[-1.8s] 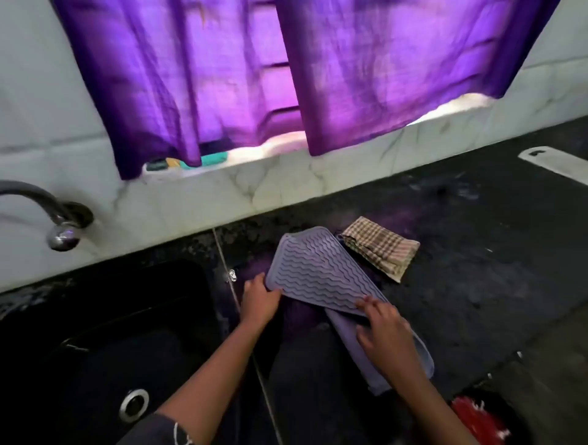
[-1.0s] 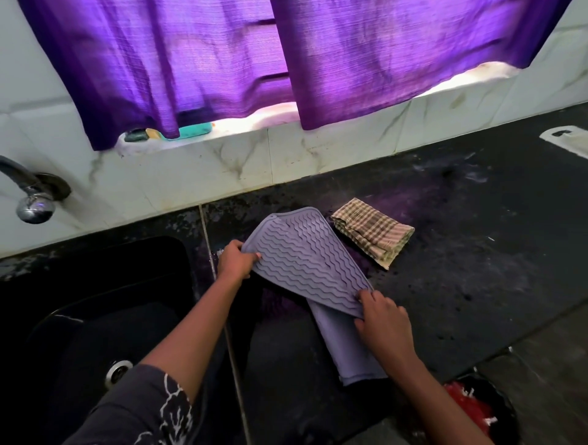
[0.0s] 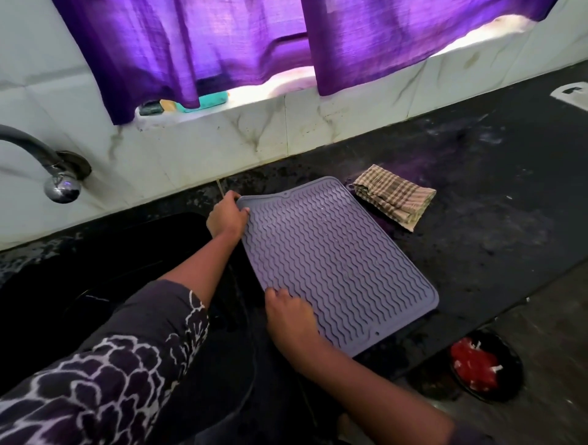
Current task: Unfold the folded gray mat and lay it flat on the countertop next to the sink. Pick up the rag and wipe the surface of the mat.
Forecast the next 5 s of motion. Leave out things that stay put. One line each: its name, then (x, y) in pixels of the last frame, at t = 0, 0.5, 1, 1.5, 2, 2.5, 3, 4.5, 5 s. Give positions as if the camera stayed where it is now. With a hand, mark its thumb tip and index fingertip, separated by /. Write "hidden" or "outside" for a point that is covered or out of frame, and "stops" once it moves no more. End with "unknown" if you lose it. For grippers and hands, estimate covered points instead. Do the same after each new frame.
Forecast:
checkered beige rag: (393, 195) (393, 195) (395, 195) (393, 192) (399, 175) (373, 187) (358, 191) (334, 199) (326, 155)
left hand: (248, 208)/(240, 200) (326, 249)/(317, 233) (339, 219)/(320, 206) (339, 220)/(320, 207) (402, 177)/(379, 148) (382, 182)/(350, 144) (349, 197)/(342, 193) (304, 199)/(291, 184) (304, 199)/(291, 185)
right hand: (272, 310)/(272, 298) (340, 285)/(343, 283) (370, 207)/(367, 179) (375, 197)/(371, 181) (394, 158)/(378, 167) (380, 178)/(357, 168) (372, 163)/(371, 172) (334, 209)/(318, 189) (331, 162)/(325, 148)

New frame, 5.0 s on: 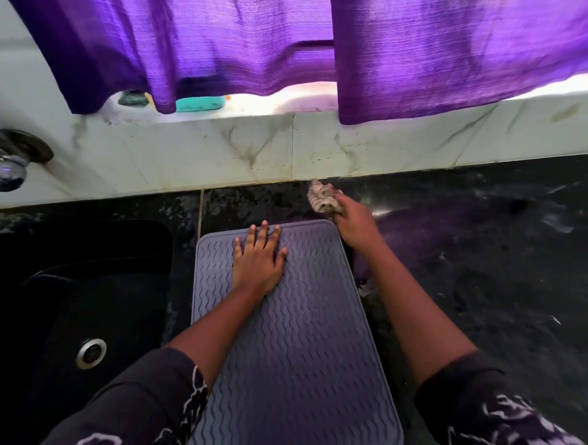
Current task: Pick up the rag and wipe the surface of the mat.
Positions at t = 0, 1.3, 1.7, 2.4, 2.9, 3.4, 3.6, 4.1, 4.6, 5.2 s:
checkered beige rag: (324, 199) (328, 246) (330, 238) (325, 252) (330, 252) (338, 279) (332, 259) (351, 257) (359, 295) (332, 290)
left hand: (283, 246)/(275, 222) (282, 245)/(275, 221) (282, 245)/(275, 221) (282, 245)/(275, 222) (283, 265)/(275, 240) (283, 274)/(274, 248) stops
right hand: (328, 210)/(326, 190) (330, 257)/(313, 232) (329, 245)/(316, 219) (325, 263)/(308, 239) (329, 258)/(307, 237) (346, 285)/(330, 264) (339, 264)/(317, 243) (361, 262)/(328, 244) (373, 298)/(343, 277) (350, 291)/(317, 272)

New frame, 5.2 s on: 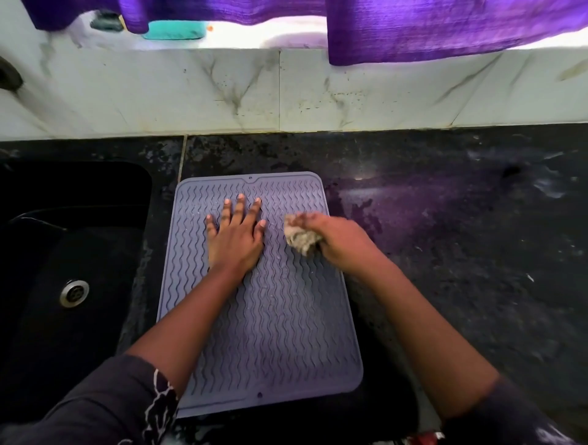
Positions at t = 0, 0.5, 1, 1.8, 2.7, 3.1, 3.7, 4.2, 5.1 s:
checkered beige rag: (307, 234) (314, 288) (323, 317) (317, 264) (330, 352) (316, 316) (333, 306) (317, 333) (326, 387)
left hand: (260, 219)/(255, 196) (260, 219)/(254, 197) (264, 259)/(262, 229) stops
right hand: (325, 235)/(293, 215) (326, 289)/(290, 274) (330, 322)/(290, 301) (322, 270)/(296, 245) (338, 365)/(301, 331) (321, 327)/(296, 296) (334, 324)/(319, 292) (320, 343)/(328, 317) (307, 413)/(314, 364)

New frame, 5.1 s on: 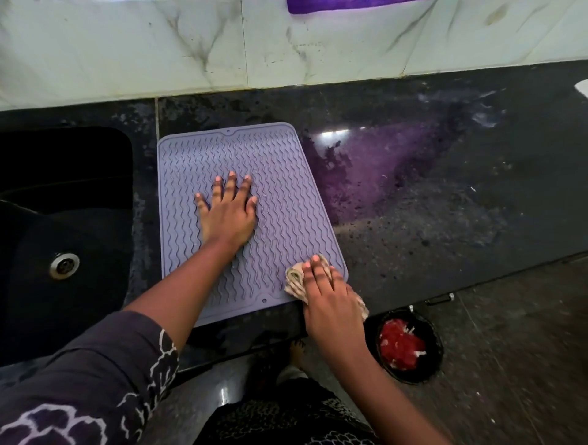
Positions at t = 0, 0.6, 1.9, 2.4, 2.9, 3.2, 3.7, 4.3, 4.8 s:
checkered beige rag: (320, 285) (315, 275) (307, 259) (280, 159) (235, 143) (237, 146) (238, 144) (245, 154) (237, 166)
left hand: (252, 195)/(245, 173) (252, 195)/(245, 172) (252, 194)/(243, 171) (222, 163)/(222, 151) (207, 150)/(203, 134) stops
right hand: (307, 307)/(308, 271) (315, 279)/(319, 249) (304, 276)/(301, 238) (277, 156)/(280, 141) (218, 142)/(232, 115) (228, 147)/(238, 126) (222, 146)/(236, 126) (234, 138)/(238, 145) (229, 168)/(235, 145)

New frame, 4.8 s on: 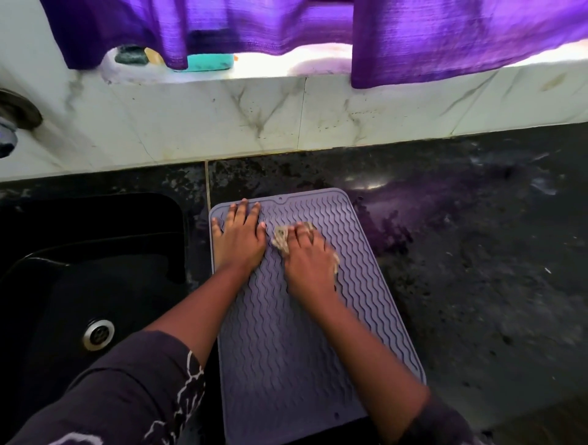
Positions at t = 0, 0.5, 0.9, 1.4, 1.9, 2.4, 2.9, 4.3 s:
checkered beige rag: (296, 245) (299, 221) (293, 249) (293, 251) (304, 266) (316, 285) (324, 343) (333, 370)
left hand: (260, 222)/(254, 201) (260, 221)/(254, 201) (260, 222)/(254, 201) (261, 222)/(255, 200) (261, 221)/(255, 200) (265, 232)/(260, 210) (265, 283)/(257, 252) (262, 281)/(255, 253)
right hand: (288, 248)/(293, 221) (290, 224)/(295, 203) (297, 247)/(295, 226) (294, 255)/(293, 241) (299, 271)/(296, 238) (312, 291)/(308, 258) (328, 344)/(314, 313) (331, 386)/(311, 349)

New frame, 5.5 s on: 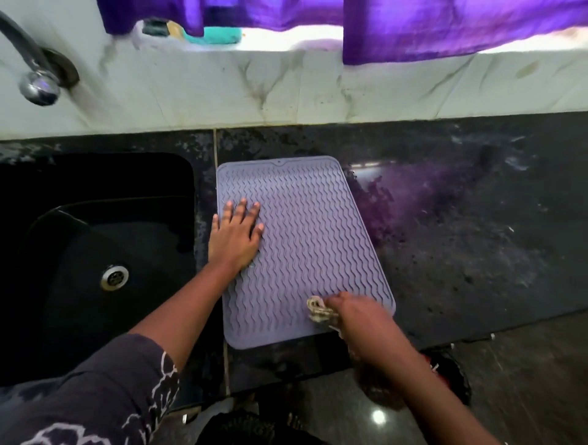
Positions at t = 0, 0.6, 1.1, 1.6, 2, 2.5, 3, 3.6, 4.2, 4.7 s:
checkered beige rag: (327, 314) (256, 171) (256, 163) (257, 180) (252, 197) (253, 228) (257, 213) (266, 249) (273, 278) (285, 298)
left hand: (261, 223)/(255, 201) (222, 184)/(222, 167) (221, 182)/(221, 166) (221, 182)/(221, 166) (221, 183)/(221, 165) (221, 182)/(221, 165) (221, 183)/(221, 165) (221, 183)/(222, 166) (222, 183)/(220, 168) (223, 204)/(219, 187)
right hand: (336, 310)/(318, 285) (243, 178)/(245, 159) (258, 167)/(256, 154) (254, 181)/(261, 169) (224, 199)/(258, 183) (243, 237)/(245, 207) (250, 215)/(251, 190) (257, 256)/(252, 227) (262, 287)/(258, 259) (276, 320)/(266, 286)

